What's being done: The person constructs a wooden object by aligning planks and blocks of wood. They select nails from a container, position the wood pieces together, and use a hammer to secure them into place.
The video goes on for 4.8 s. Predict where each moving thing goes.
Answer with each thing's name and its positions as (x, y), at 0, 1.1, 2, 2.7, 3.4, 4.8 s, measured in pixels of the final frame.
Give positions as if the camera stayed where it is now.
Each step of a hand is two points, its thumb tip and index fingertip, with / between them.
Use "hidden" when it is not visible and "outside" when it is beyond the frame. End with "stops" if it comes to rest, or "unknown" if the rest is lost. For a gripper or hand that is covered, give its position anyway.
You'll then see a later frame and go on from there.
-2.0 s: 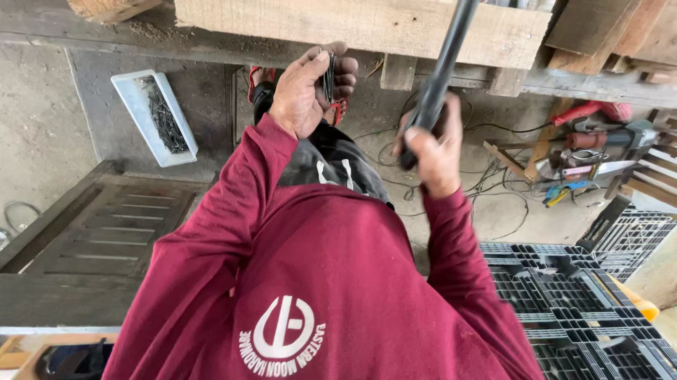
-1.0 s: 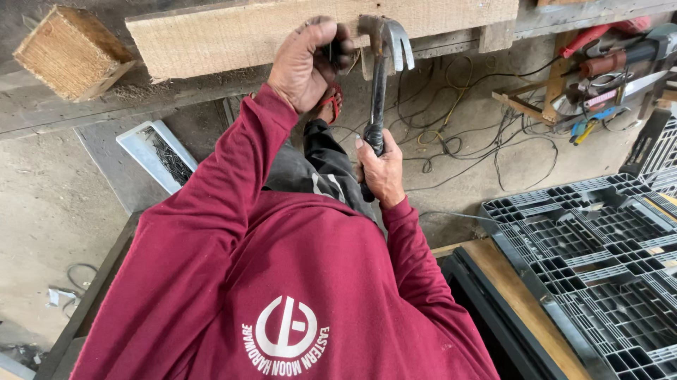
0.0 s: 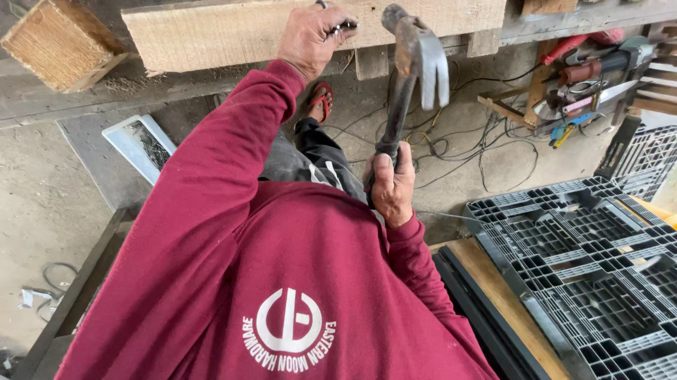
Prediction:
claw hammer with black taped handle: (400, 100) (382, 90) (374, 90) (401, 87) (360, 80) (367, 70)
bunch of dark nails: (336, 27) hidden outside outside (295, 30) hidden
left hand: (355, 31)/(354, 20) outside outside outside outside outside
right hand: (382, 153)/(381, 150) (376, 138)/(377, 147) (373, 134)/(374, 141) (383, 135)/(378, 140) (353, 122)/(354, 130) (371, 121)/(371, 129)

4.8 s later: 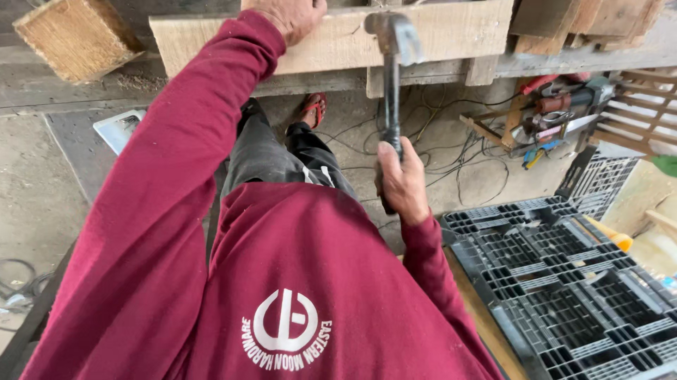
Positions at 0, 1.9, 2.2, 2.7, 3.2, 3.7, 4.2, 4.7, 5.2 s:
claw hammer with black taped handle: (391, 95) (363, 108) (289, 127) (307, 24) (334, 41) outside outside stops
bunch of dark nails: hidden outside (81, 108) (108, 91) (135, 75) (161, 59) (156, 63) (152, 66) (160, 82)
chunky wooden block: (79, 38) (79, 38) (79, 38) (116, 33) outside (214, 30) (214, 60) (252, 63) (267, 21)
left hand: outside/(307, 11) outside (122, 76)/(57, 71) (130, 84)/(53, 5) (176, 60)/(151, 9) (168, 48)/(164, 38) (174, 38)/(164, 37) (164, 48)/(165, 41) (172, 57)/(173, 48)
right hand: (391, 143)/(388, 149) (361, 157)/(371, 156) (304, 170)/(311, 156) (268, 90)/(281, 79) (292, 91)/(305, 79) (337, 40)/outside (288, 110)/(282, 90) (254, 68)/(255, 45) (259, 70)/(262, 42)

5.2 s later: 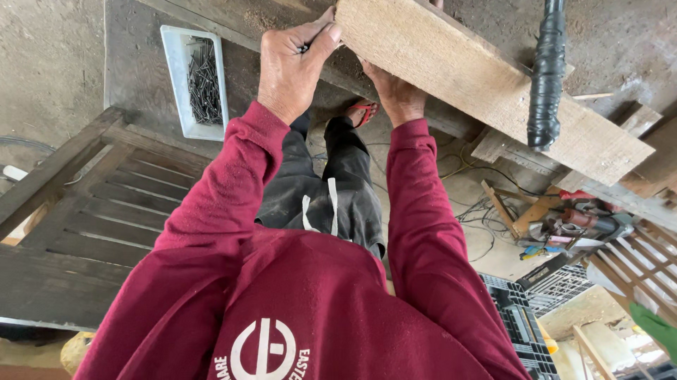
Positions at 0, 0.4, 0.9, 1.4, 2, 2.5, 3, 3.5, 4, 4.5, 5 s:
claw hammer with black taped handle: (550, 44) (550, 44) (550, 44) (550, 44) (550, 44) (574, 40) (455, 104) (399, 102) (414, 109) (443, 127) (471, 146)
bunch of dark nails: (305, 46) (296, 42) (307, 44) (295, 32) (504, 89) (525, 76) (395, 56) (341, 50) (376, 2) (373, 23) outside
chunky wooden block: (407, 23) (404, 23) (404, 24) (398, 8) outside outside outside hidden hidden hidden hidden
left hand: (337, 29)/(339, 18) (339, 32)/(334, 9) (338, 29)/(336, 12) (326, 24)/(321, 10) (520, 70)/(538, 59) (540, 61)/(544, 59) (409, 31)/(402, 39) (372, 3)/(384, 18) (410, 5)/(402, 2) (408, 25)/(407, 8) outside
right hand: (367, 65)/(385, 38) (360, 61)/(384, 33) (356, 62)/(370, 34) (356, 77)/(396, 46) (560, 101)/(597, 73) (550, 96)/(608, 40) (407, 174)/(415, 165) (362, 161)/(371, 163) (368, 167)/(374, 167) (390, 186)/(389, 185) (407, 199)/(403, 192)

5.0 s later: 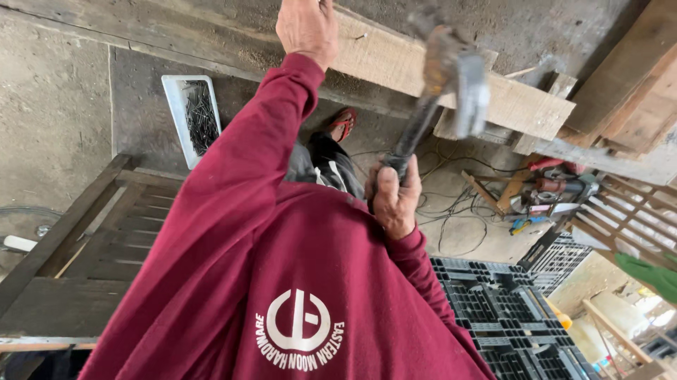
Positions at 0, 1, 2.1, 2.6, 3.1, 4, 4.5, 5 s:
claw hammer with black taped handle: (423, 116) (559, 216) (379, 145) (401, 151) (372, 133) (352, 138) (361, 159) (367, 118)
bunch of dark nails: (322, 25) outside (307, 33) (298, 30) (291, 26) (283, 78) (290, 36) (288, 24)
left hand: outside/(319, 4) outside (325, 17)/(317, 24) (319, 14)/(312, 29) (308, 11)/(308, 28) (304, 66)/(300, 47) (310, 27)/(306, 24) (308, 18)/(301, 28)
right hand: (386, 165)/(382, 163) (465, 212)/(454, 170) (361, 184)/(364, 189) (385, 168)/(379, 170) (354, 141)/(353, 148) (351, 150)/(339, 154) (348, 192)/(351, 195) (343, 156)/(350, 160)

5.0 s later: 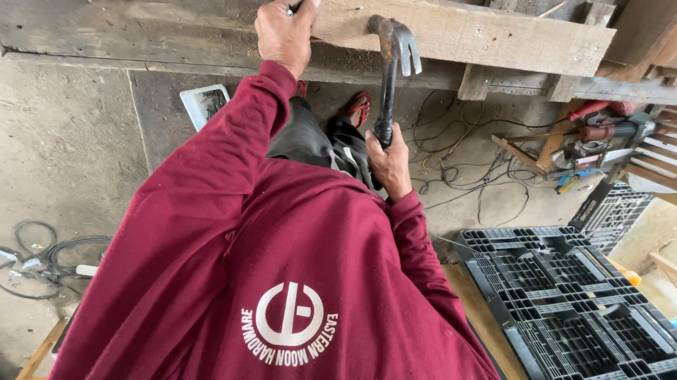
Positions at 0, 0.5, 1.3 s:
claw hammer with black taped handle: (388, 90) (558, 178) (443, 20)
left hand: outside/(306, 10) outside outside
right hand: (369, 134)/(378, 137) (416, 156)/(415, 144) (411, 99)/(411, 106)

